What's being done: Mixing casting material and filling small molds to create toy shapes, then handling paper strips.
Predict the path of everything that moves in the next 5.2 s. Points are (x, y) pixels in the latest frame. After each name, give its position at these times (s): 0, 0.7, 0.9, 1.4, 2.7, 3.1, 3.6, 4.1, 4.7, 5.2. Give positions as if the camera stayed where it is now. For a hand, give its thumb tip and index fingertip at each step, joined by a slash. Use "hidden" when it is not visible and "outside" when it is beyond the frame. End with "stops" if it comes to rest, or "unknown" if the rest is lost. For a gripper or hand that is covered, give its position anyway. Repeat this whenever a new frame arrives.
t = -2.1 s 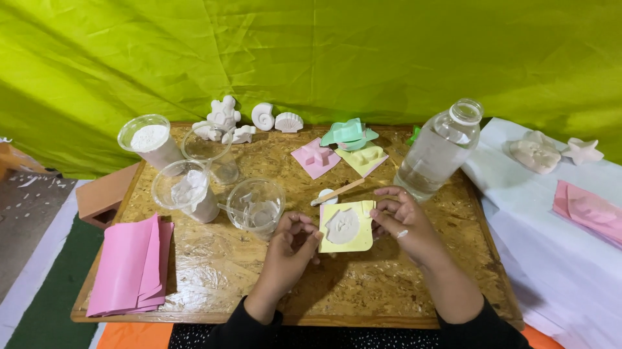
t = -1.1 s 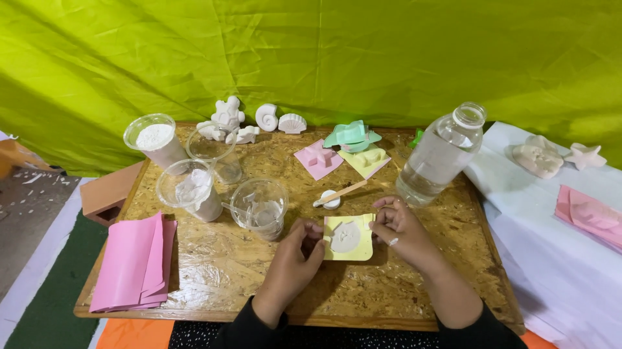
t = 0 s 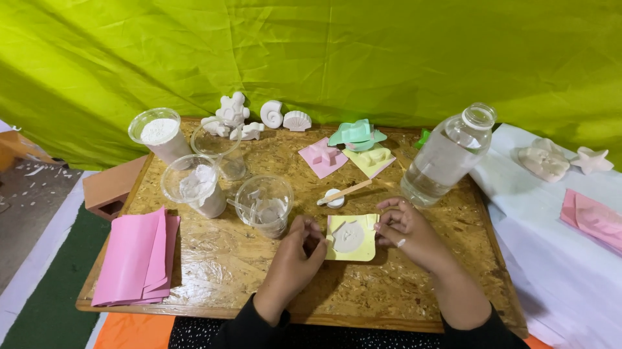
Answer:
folded pink paper sheet: (126, 258) (126, 258) (126, 258) (126, 258) (126, 258) (147, 248) (89, 258) (131, 242) (352, 315) (416, 254)
left hand: (326, 240)/(322, 235) (327, 242)/(313, 245) (328, 242)/(313, 247) (326, 243)/(313, 249) (142, 258)/(136, 256) (164, 279)/(123, 256) (91, 285)/(83, 273) (105, 285)/(104, 268) (319, 312)/(322, 291) (301, 270)/(305, 264)
right hand: (375, 229)/(375, 212) (377, 230)/(377, 213) (378, 231)/(376, 216) (379, 233)/(376, 219) (393, 212)/(394, 202) (406, 223)/(408, 210) (398, 217)/(402, 201) (394, 216)/(403, 200) (382, 297)/(369, 286) (454, 270)/(440, 269)

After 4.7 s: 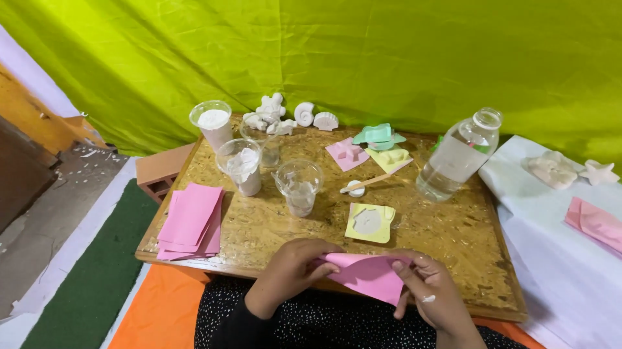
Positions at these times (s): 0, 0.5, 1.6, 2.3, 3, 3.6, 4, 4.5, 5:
folded pink paper sheet: (367, 273) (426, 232) (434, 215) (372, 265) (368, 300) (423, 216) (423, 214) (368, 272) (380, 257)
left hand: (339, 269)/(343, 254) (326, 235)/(329, 232) stops
right hand: (394, 266)/(383, 258) (458, 248)/(446, 248) (461, 244)/(471, 240) (414, 271)/(417, 269) (413, 290)/(414, 285) (445, 253)/(449, 253) (441, 258)/(444, 254) (419, 281)/(415, 275) (426, 265)/(427, 263)

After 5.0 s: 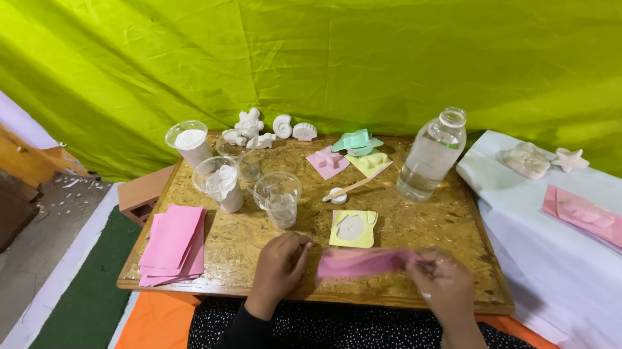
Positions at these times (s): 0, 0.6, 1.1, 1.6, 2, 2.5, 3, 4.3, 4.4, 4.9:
folded pink paper sheet: (363, 262) (384, 222) (337, 279) (377, 237) (382, 227) (426, 210) (392, 227) (371, 237) (328, 318) (338, 287)
left hand: (311, 247)/(311, 245) (312, 246)/(312, 245) (311, 245)/(310, 229) (304, 247)/(306, 229) (306, 245)/(308, 233) (308, 248)/(313, 242) stops
right hand: (409, 265)/(410, 263) (415, 257)/(413, 258) (386, 286)/(382, 279) (412, 258)/(420, 259) (419, 258)/(425, 255) (440, 251)/(452, 251) (419, 266)/(423, 259) (401, 277)/(407, 268) (372, 331)/(371, 316) (386, 299)/(387, 295)

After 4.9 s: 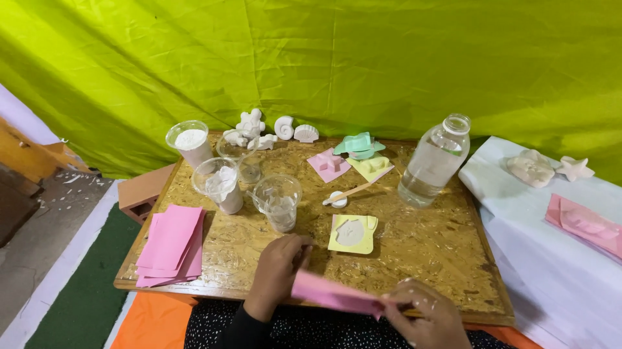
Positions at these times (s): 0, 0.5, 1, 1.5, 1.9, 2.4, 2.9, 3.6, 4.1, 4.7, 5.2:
folded pink paper sheet: (336, 293) (389, 236) (417, 222) (374, 251) (400, 230) (358, 269) (353, 315) (395, 229) (353, 267) (360, 266) (406, 228)
right hand: (384, 307)/(385, 303) (422, 272)/(428, 266) (436, 260)/(447, 259) (412, 283)/(411, 275) (426, 270)/(432, 264) (398, 295)/(398, 290) (398, 318)/(400, 313) (418, 274)/(427, 265) (388, 299)/(389, 293) (407, 284)/(407, 281) (434, 265)/(441, 259)

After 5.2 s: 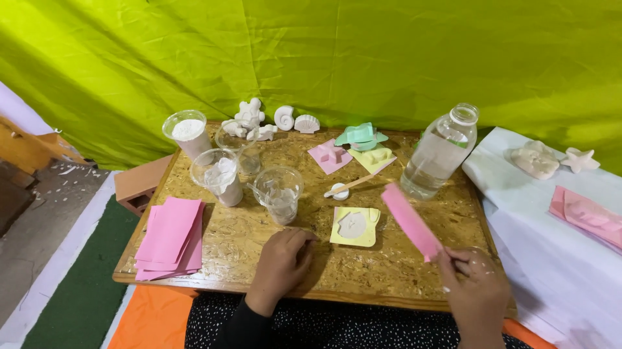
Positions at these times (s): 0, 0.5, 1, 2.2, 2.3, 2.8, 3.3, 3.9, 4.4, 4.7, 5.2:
yellow mold filled with plaster: (354, 226) (354, 226) (354, 226) (354, 226) (354, 226) (354, 226) (349, 237) stops
folded pink paper sheet: (411, 222) (416, 221) (393, 233) (396, 221) (351, 284) (365, 268) (370, 283) (421, 219) (400, 228) stops
left hand: (310, 248)/(316, 240) (312, 246)/(316, 241) (314, 245)/(317, 241) (315, 245)/(318, 241) (316, 243)/(318, 240) (339, 239)/(331, 236) (339, 259)/(328, 265) (324, 238)/(335, 231) stops
right hand: (439, 259)/(447, 253) (437, 257)/(443, 259) (422, 274)/(423, 271) (424, 263)/(426, 256) (395, 299)/(394, 287) (417, 287)/(416, 282) (419, 295)/(420, 284) (451, 258)/(459, 252) (431, 266)/(434, 260) (438, 261)/(443, 257) (440, 262)/(445, 258)

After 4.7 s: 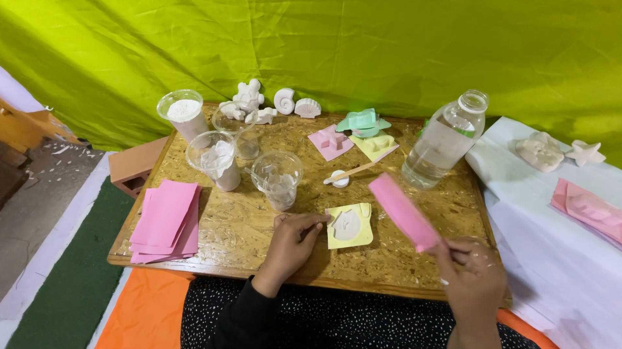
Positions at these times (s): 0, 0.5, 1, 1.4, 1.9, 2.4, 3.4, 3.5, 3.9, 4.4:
folded pink paper sheet: (404, 212) (403, 214) (406, 215) (368, 243) (351, 299) (356, 274) (404, 214) (462, 186) (380, 226) (382, 227)
right hand: (438, 251)/(443, 247) (440, 252)/(445, 248) (443, 256)/(448, 254) (412, 276)/(414, 266) (399, 309)/(400, 297) (401, 289)/(402, 280) (457, 249)/(461, 242) (496, 226)/(502, 232) (437, 257)/(438, 250) (438, 254)/(438, 248)

